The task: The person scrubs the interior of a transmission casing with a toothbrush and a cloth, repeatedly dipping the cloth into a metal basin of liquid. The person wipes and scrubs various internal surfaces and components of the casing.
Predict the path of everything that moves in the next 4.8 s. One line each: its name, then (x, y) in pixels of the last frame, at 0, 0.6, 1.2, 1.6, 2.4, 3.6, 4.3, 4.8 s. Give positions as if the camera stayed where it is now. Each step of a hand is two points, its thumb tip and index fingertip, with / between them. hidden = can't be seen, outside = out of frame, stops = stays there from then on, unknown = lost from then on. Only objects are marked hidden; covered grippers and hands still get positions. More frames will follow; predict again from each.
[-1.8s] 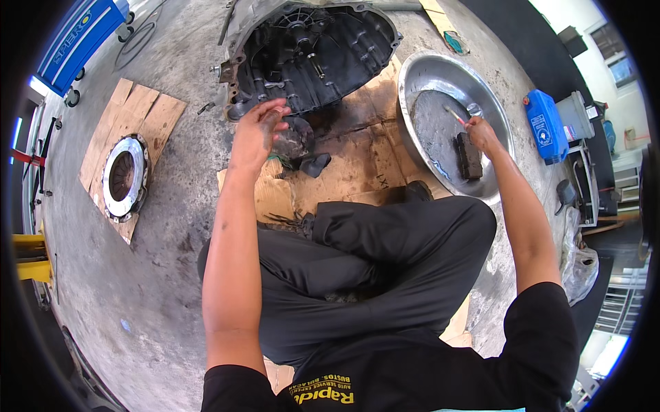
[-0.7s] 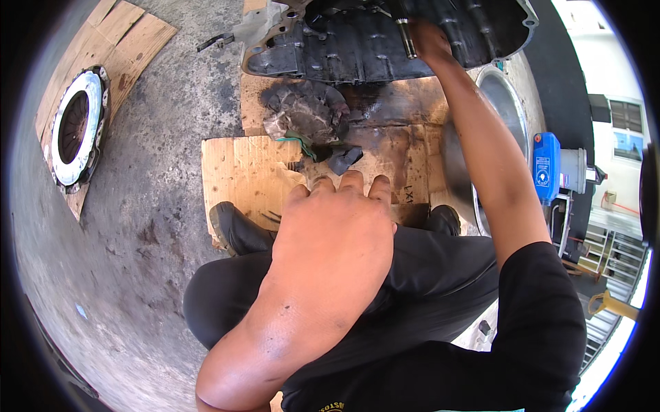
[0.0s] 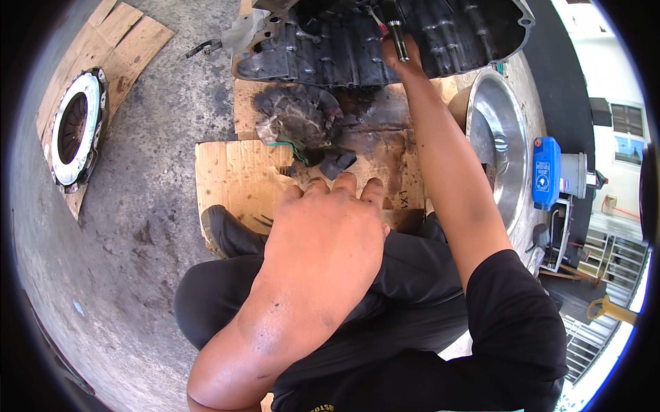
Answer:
pink and white toothbrush: (379, 24) (378, 38) (371, 39) (378, 26) (392, 26) (373, 15) (376, 20) hidden
left hand: (374, 227)/(364, 187) (369, 220)/(357, 180) (367, 213)/(354, 175) unknown
right hand: (381, 34)/(384, 36) (380, 52)/(376, 57) (375, 50)/(372, 54) (381, 26)/(384, 23) (392, 28)/(396, 34) (393, 33)/(394, 31) (384, 34)/(390, 32) (390, 29)/(394, 24)

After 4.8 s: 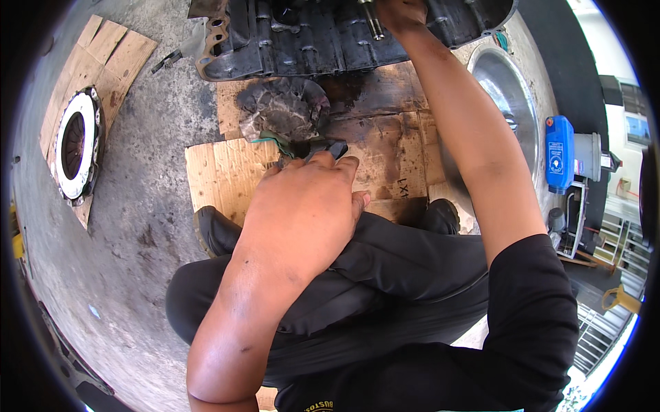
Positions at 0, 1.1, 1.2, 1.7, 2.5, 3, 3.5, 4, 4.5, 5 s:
pink and white toothbrush: hidden (348, 10) (341, 11) (341, 7) (337, 13) (336, 13) (336, 13) (335, 12) (338, 12) (349, 4)
right hand: (377, 10)/(381, 4) (348, 15)/(355, 14) (338, 17)/(341, 20) (349, 23)/(349, 20) (340, 22)/(336, 29) (344, 21)/(349, 25) (340, 20)/(340, 26) (341, 14)/(336, 25) (341, 17)/(342, 27) (361, 17)/(359, 22)

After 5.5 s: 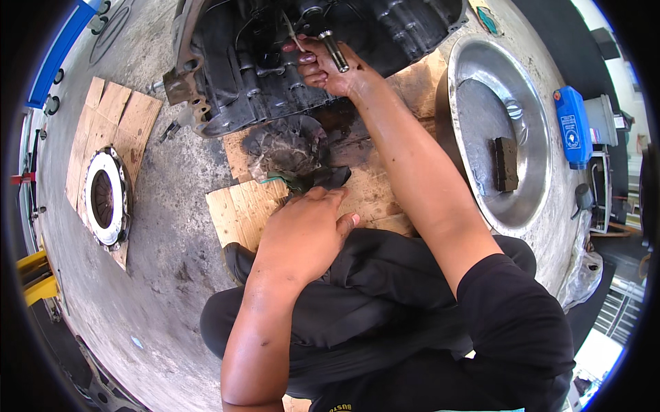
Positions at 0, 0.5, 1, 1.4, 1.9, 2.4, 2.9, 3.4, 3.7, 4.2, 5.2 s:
pink and white toothbrush: (295, 37) (289, 39) (314, 41) (332, 44) (303, 41) (302, 38) (290, 49) (312, 43) (308, 35) (305, 40) (272, 56)
right hand: (297, 38)/(287, 52) (288, 46)/(279, 57) (335, 36)/(335, 36) (333, 38)/(329, 41) (303, 55)/(299, 60) (308, 51)/(300, 57) (297, 56)/(295, 61) (317, 51)/(310, 59) (319, 44)/(312, 49) (314, 48)/(306, 62) (284, 64)/(282, 69)

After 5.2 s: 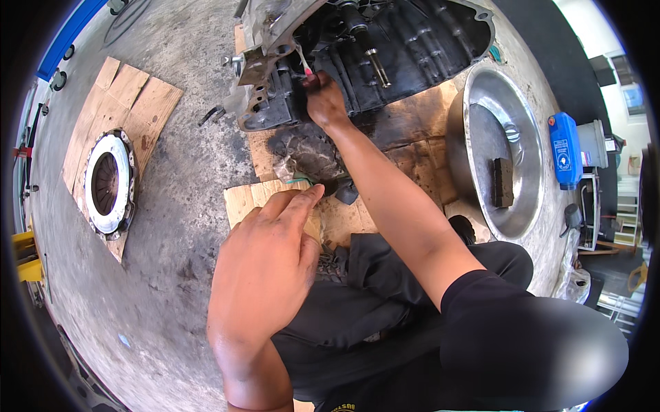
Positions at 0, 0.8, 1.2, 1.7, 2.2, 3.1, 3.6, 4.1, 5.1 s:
pink and white toothbrush: (304, 63) (324, 50) (347, 45) (342, 42) (354, 37) (349, 44) (353, 38) (336, 46) (340, 46)
left hand: (299, 236)/(315, 192) (314, 231)/(323, 194) (318, 235)/(330, 194) (335, 227)/(344, 193) (332, 230)/(333, 197) (336, 228)/(335, 198) (336, 229)/(335, 199) (338, 230)/(339, 196) (340, 222)/(343, 192)
right hand: (315, 72)/(311, 77) (325, 51)/(327, 55) (351, 50)/(352, 48) (348, 50)/(352, 45) (350, 41)/(355, 39) (349, 40)/(355, 44) (351, 39)/(355, 38) (337, 41)/(336, 42) (347, 40)/(340, 45)

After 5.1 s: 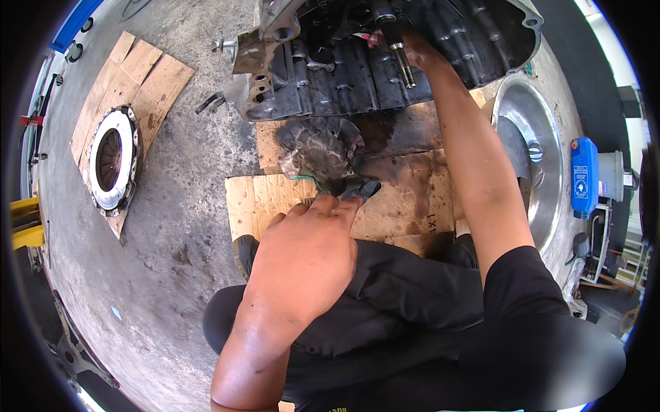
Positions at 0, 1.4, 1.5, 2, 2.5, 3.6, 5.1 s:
pink and white toothbrush: (365, 37) (356, 39) (361, 35) (371, 35) (358, 35) (335, 28) (400, 88)
left hand: (340, 235)/(348, 201) (345, 235)/(353, 204) (333, 233)/(340, 200) (331, 247)/(342, 206) (336, 241)/(347, 206) (311, 235)/(334, 191) (348, 112)/(346, 89)
right hand: (374, 31)/(365, 35) (353, 36)/(355, 28) (358, 37)/(362, 31) (368, 35)/(369, 38) (358, 31)/(360, 34) (332, 41)/(324, 53) (399, 103)/(393, 112)

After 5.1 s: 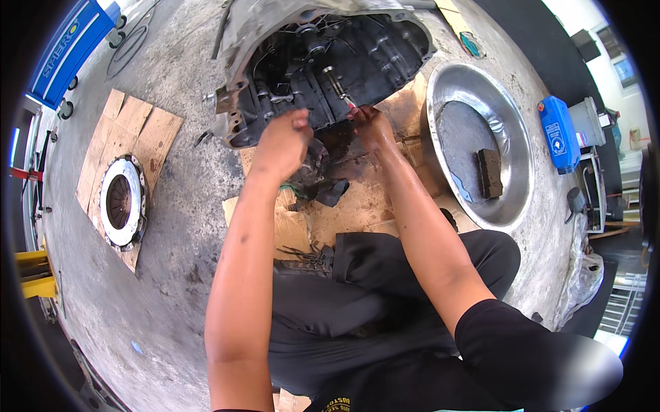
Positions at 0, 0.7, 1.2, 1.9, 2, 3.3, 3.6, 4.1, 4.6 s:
pink and white toothbrush: (348, 101) (341, 106) (347, 110) (344, 107) (347, 105) (349, 99) (345, 102) (344, 87) hidden
left hand: (303, 128)/(300, 111) (289, 82)/(283, 53) (305, 62)/(280, 51) (300, 64)/(283, 52) (292, 56)/(282, 44) (304, 55)/(288, 44) (300, 55)/(281, 54) stops
right hand: (349, 113)/(347, 122) (348, 115)/(345, 123) (355, 119)/(352, 127) (353, 117)/(350, 126) (354, 113)/(351, 124) (357, 109)/(351, 119) (354, 113)/(350, 123) (351, 97)/(348, 104) (330, 66)/(330, 64)

